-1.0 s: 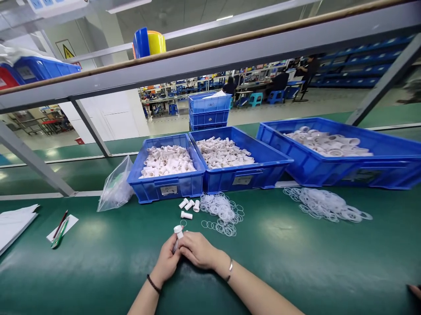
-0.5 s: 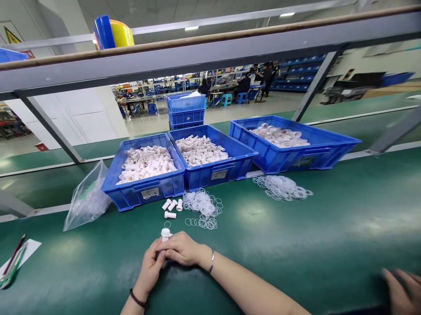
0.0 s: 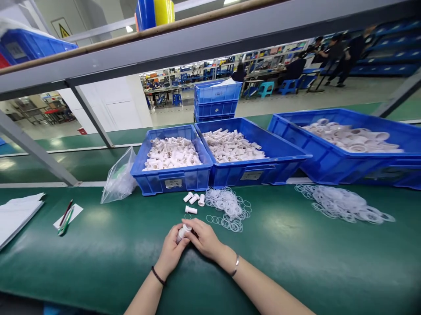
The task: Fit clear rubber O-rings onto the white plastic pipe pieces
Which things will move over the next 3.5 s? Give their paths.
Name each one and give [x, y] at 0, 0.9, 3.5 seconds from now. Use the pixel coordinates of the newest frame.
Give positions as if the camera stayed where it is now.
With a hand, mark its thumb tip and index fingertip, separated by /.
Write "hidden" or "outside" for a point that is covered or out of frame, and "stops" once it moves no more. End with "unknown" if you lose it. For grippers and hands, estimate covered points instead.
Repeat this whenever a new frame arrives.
white plastic pipe piece: [183, 232] [174, 228] [166, 241]
left hand: [187, 236]/[186, 226] [178, 229]/[177, 218] [169, 227]/[177, 226]
right hand: [187, 232]/[181, 221] [196, 201]/[194, 196] [174, 234]/[177, 227]

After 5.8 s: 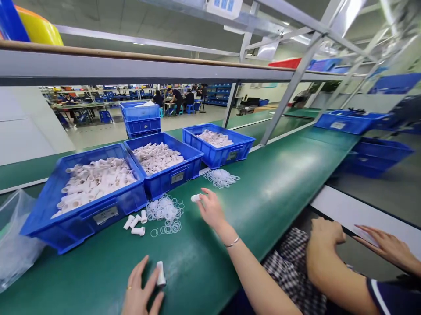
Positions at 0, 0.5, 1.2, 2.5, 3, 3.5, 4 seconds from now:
white plastic pipe piece: [196, 199] [206, 199] [218, 199] stops
white plastic pipe piece: [160, 273] [160, 274] [131, 262] [132, 263] [134, 265] [137, 269] [130, 261]
clear rubber O-ring: hidden hidden [149, 234] [148, 237] [137, 259] hidden hidden
left hand: [155, 288]/[159, 273] [160, 279]/[160, 266] [132, 263]/[132, 254] [139, 265]/[133, 255] [138, 266]/[135, 263] [140, 270]/[139, 266] [128, 262]/[133, 260]
right hand: [198, 202]/[196, 201] [215, 198]/[214, 194] [162, 214]/[162, 216] [150, 230]/[151, 233] [139, 252]/[139, 257] [139, 253]/[139, 258] [132, 254]/[132, 259]

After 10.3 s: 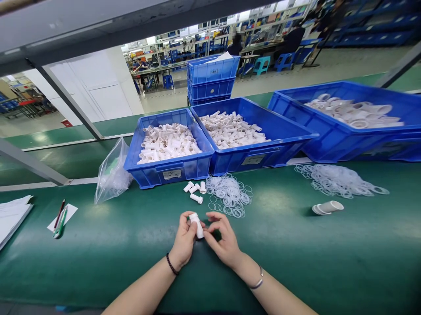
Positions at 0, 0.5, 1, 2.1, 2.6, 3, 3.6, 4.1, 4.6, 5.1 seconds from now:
white plastic pipe piece: [196, 225] [222, 207] [296, 192] hidden hidden hidden [294, 194] stops
white plastic pipe piece: hidden hidden hidden [191, 203] [195, 213] [199, 219] [205, 232] [199, 223] [193, 222] [193, 223]
narrow white plastic tube: [196, 199] [196, 199] [196, 199] [196, 199] [196, 199] [196, 199] [196, 199] [196, 199] [196, 199] [205, 201]
left hand: [195, 220]/[194, 215] [204, 230]/[199, 217] [171, 182]/[176, 180] [197, 205]/[190, 199] unknown
right hand: [206, 231]/[207, 231] [229, 213]/[225, 207] [296, 185]/[298, 184] [220, 205]/[218, 207] unknown

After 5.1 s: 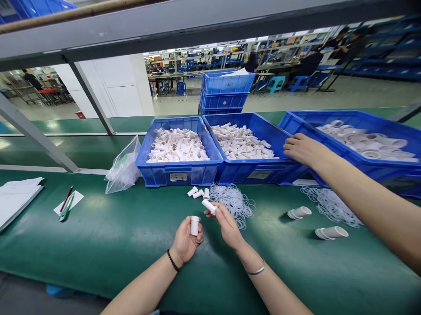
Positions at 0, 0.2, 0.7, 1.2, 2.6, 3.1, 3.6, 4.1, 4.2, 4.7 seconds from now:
white plastic pipe piece: [195, 226] [195, 226] [195, 225] [196, 221] [199, 225] [202, 231] [198, 222] [197, 228] [197, 226] [207, 215]
narrow white plastic tube: [209, 207] [205, 215] [205, 215] [209, 212] hidden hidden hidden hidden hidden hidden
clear rubber O-ring: hidden hidden hidden hidden [209, 221] [206, 231] hidden hidden hidden hidden
left hand: [192, 215]/[198, 221] [193, 217]/[197, 221] [194, 218]/[198, 220] [197, 219]/[199, 218] [206, 231]/[200, 218] [206, 236]/[205, 230] [200, 220]/[199, 220] [197, 217]/[198, 214] [194, 215]/[194, 213] [197, 219]/[201, 216]
right hand: [214, 209]/[206, 205] [214, 216]/[207, 212] [334, 213]/[292, 210] [218, 218]/[211, 210] [214, 218]/[211, 220] [208, 221]/[205, 224] [204, 218]/[201, 221] [204, 220]/[202, 219] [205, 223]/[204, 221] [216, 219]/[212, 214]

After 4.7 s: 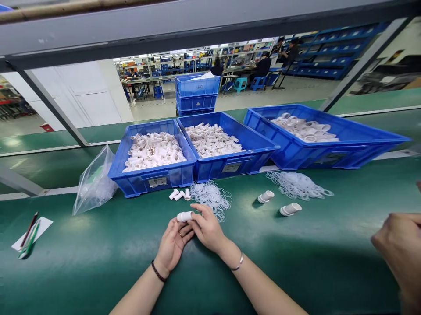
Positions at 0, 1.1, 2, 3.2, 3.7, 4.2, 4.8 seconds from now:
white plastic pipe piece: [185, 216] [250, 193] stops
handful of white pipe pieces: hidden hidden hidden hidden [148, 163] [146, 162] [160, 192]
left hand: [177, 221]/[181, 218] [146, 160]/[146, 153] [144, 171]/[149, 164] [145, 171]/[149, 159] [146, 171]/[151, 161] [146, 169]/[149, 164] [164, 200]/[168, 191]
right hand: [194, 218]/[190, 214] [209, 201]/[208, 196] [208, 203]/[208, 196] [209, 203]/[208, 197] [210, 203]/[208, 198] [209, 203]/[207, 198] [206, 204]/[204, 201]

